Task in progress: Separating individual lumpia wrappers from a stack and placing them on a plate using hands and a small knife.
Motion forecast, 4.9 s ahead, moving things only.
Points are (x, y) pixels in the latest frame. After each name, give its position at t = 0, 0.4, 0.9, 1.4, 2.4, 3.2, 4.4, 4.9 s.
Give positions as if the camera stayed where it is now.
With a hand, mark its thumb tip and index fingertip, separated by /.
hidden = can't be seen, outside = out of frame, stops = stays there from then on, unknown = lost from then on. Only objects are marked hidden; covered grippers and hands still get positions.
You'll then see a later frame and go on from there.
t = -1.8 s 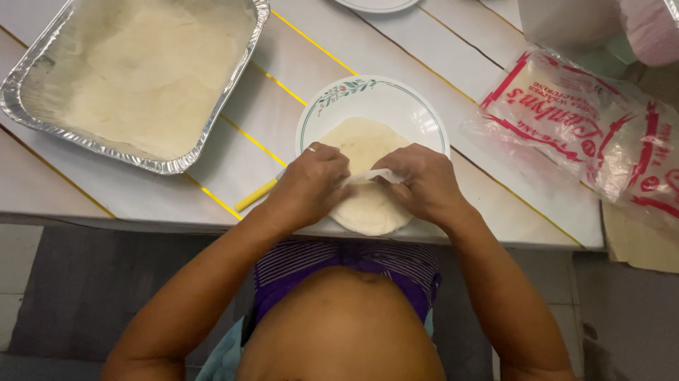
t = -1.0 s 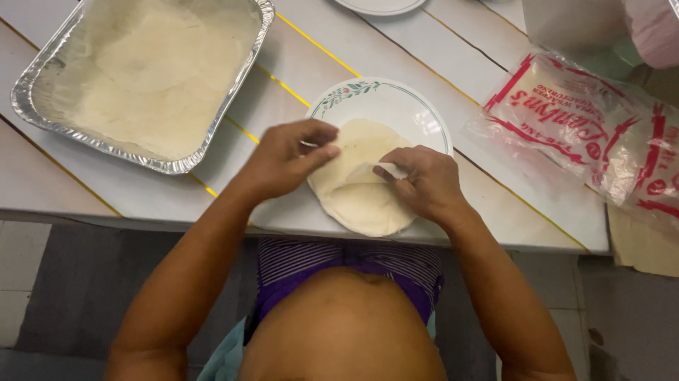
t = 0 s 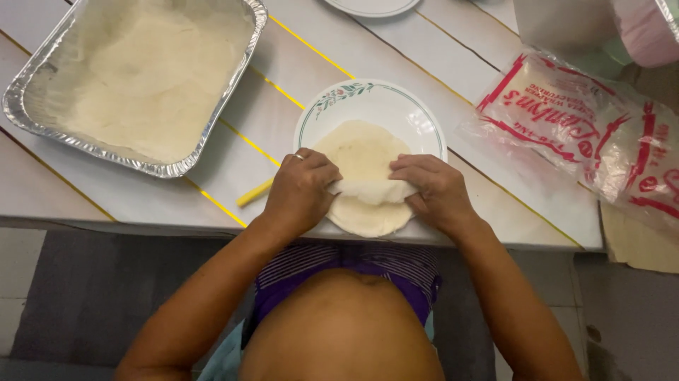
thin round lumpia wrapper: (367, 178) (368, 175) (377, 169) (378, 171) (380, 161) (376, 154) (374, 148) (350, 158)
left hand: (329, 184)/(338, 180) (332, 182)/(337, 176) (357, 179)/(355, 168) (345, 177)/(356, 166) (350, 168)/(348, 154) (350, 161)/(342, 146) (348, 154)/(341, 144) (332, 190)/(323, 141)
right hand: (395, 184)/(392, 180) (401, 170)/(393, 171) (402, 173)/(396, 161) (415, 180)/(409, 172) (420, 163)/(416, 160) (418, 164)/(423, 156) (412, 151)/(413, 148) (369, 170)/(366, 147)

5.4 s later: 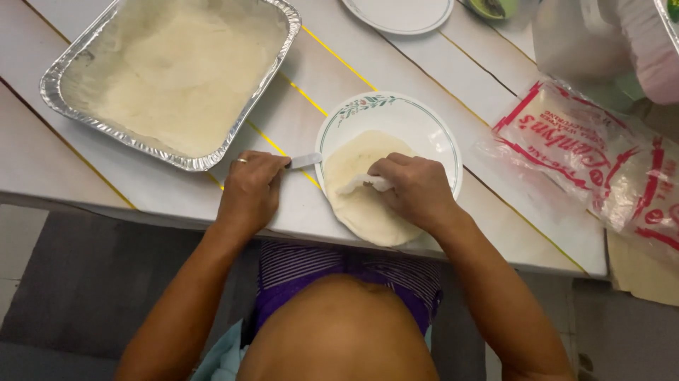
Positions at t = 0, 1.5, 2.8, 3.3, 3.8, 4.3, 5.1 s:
thin round lumpia wrapper: (359, 175) (383, 163) (395, 173) (394, 164) (377, 161) (377, 158) (384, 162)
small yellow-handled knife: (284, 164) (295, 153) (295, 153) (295, 153) (301, 151) (282, 163) (299, 181)
left hand: (278, 173)/(291, 162) (353, 170)/(344, 171) (361, 182)/(376, 171) (367, 161)/(371, 157) (313, 164)/(315, 140) (280, 169)/(284, 160) (288, 182)/(301, 180)
right hand: (379, 182)/(374, 179) (409, 167)/(407, 161) (428, 179)/(425, 169) (424, 183)/(429, 169) (415, 164)/(415, 157) (415, 154)/(412, 151) (430, 164)/(425, 160)

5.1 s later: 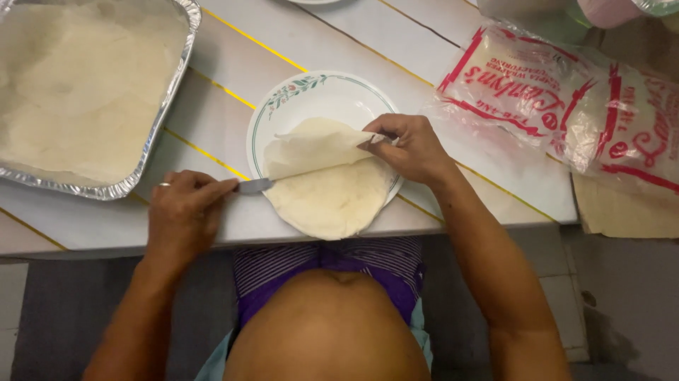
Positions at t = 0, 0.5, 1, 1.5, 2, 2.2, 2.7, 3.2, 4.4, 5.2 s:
thin round lumpia wrapper: (316, 150) (320, 151) (346, 148) (343, 145) (342, 143) (336, 143) (327, 135) (318, 139) (314, 126) (317, 121)
small yellow-handled knife: (231, 188) (202, 191) stops
left hand: (221, 191)/(234, 186) (320, 181)/(291, 118) (327, 160)/(324, 149) (318, 147)/(320, 140) (317, 146)/(314, 141) (307, 150)/(304, 145) (303, 135)/(299, 132) (298, 168)/(289, 131) (288, 135)/(285, 113) (293, 138)/(283, 107)
right hand: (365, 143)/(359, 140) (368, 151)/(366, 145) (374, 158)/(372, 143) (384, 150)/(372, 145) (378, 150)/(376, 141) (374, 142)/(373, 136) (358, 144)/(356, 116) (345, 131)/(343, 125) (345, 116)/(340, 109) (345, 115)/(338, 104)

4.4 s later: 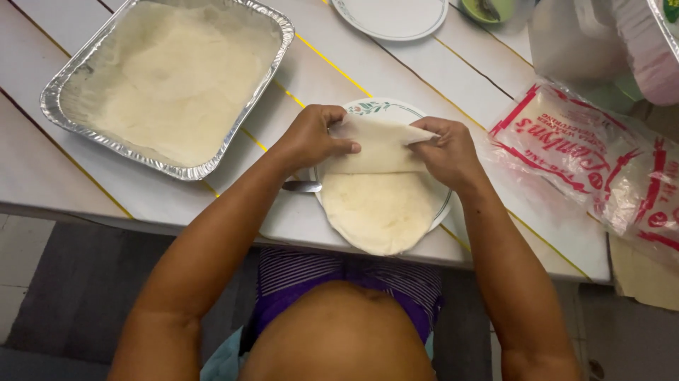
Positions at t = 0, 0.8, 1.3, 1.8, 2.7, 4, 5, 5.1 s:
thin round lumpia wrapper: (377, 146) (379, 142) (386, 145) (381, 134) (373, 126) (363, 126) stops
small yellow-handled knife: (286, 186) (286, 186) (286, 186) (286, 186) (286, 186) (261, 184) (338, 180) (346, 189)
left hand: (351, 150)/(351, 130) (355, 153)/(350, 124) (372, 145)/(366, 136) (360, 129)/(355, 124) (345, 123)/(340, 95) (250, 188)/(247, 187) (324, 185)/(321, 182) (336, 196)/(328, 192)
right hand: (407, 143)/(403, 135) (407, 142)/(403, 131) (414, 156)/(419, 150) (409, 135)/(416, 134) (399, 123)/(405, 122) (395, 111)/(403, 109) stops

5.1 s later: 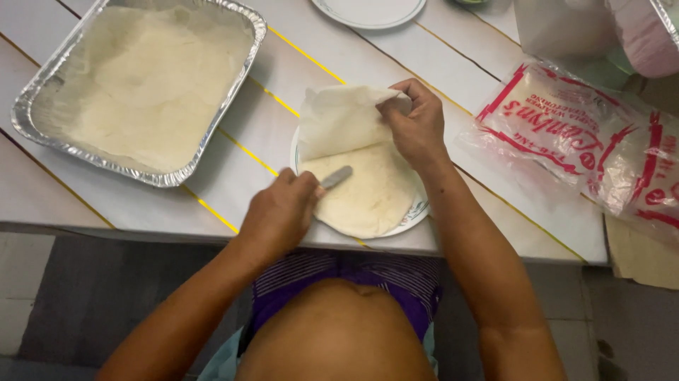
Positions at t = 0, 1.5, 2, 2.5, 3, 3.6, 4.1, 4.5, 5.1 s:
thin round lumpia wrapper: (344, 121) (362, 119) (363, 119) (362, 118) (362, 119) (363, 120) (363, 119) (364, 118) (368, 106)
small yellow-handled knife: (318, 187) (360, 184) (391, 180) (398, 174) (386, 168) (376, 166) (375, 163) (366, 167) (388, 187)
left hand: (317, 193)/(310, 190) (351, 110)/(343, 105) (355, 106)/(339, 111) (355, 106)/(337, 112) (356, 106)/(338, 114) (358, 111)/(335, 115) (357, 109)/(336, 115) (358, 106)/(329, 109) (366, 91)/(343, 88)
right hand: (375, 100)/(381, 97) (350, 196)/(360, 182) (395, 184)/(388, 174) (399, 180)/(395, 164) (390, 173)/(381, 159) (381, 172)/(370, 162) (378, 168)/(366, 157) (372, 174)/(360, 161) (389, 172)/(397, 146)

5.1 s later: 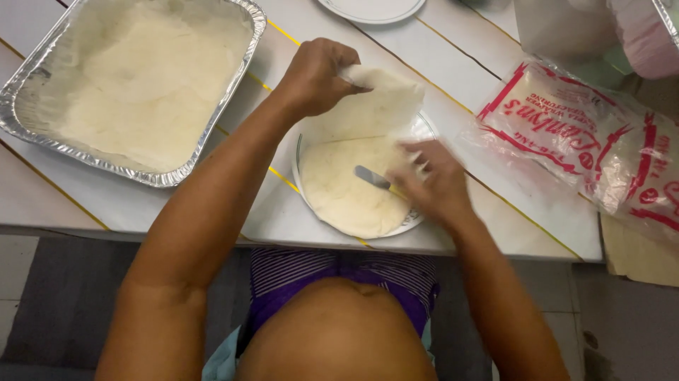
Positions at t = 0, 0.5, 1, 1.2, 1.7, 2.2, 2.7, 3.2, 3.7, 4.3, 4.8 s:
thin round lumpia wrapper: (371, 106) (363, 90) (345, 39) (364, 75) (371, 141) (379, 193) (379, 203) (374, 204) (361, 196) (356, 213) (356, 219)
small yellow-handled knife: (390, 187) (390, 187) (422, 189) (469, 187) (496, 190) stops
left hand: (369, 90)/(347, 86) (363, 69)/(336, 64) (348, 29)/(327, 28) (367, 68)/(347, 70) (382, 130)/(381, 105) (366, 238)/(374, 221) (361, 236)/(367, 240) (366, 233)/(367, 228) (352, 283)/(352, 271) (353, 232)/(334, 202) (350, 229)/(336, 205)
right hand: (392, 173)/(400, 146) (381, 197)/(391, 180) (424, 194)/(424, 187) (472, 189)/(475, 187) (443, 198)/(428, 192) (414, 223)/(420, 218) (424, 246)/(432, 229) (396, 239)/(402, 231) (401, 225)/(399, 228) (362, 245)/(372, 211) (362, 215)/(354, 208)

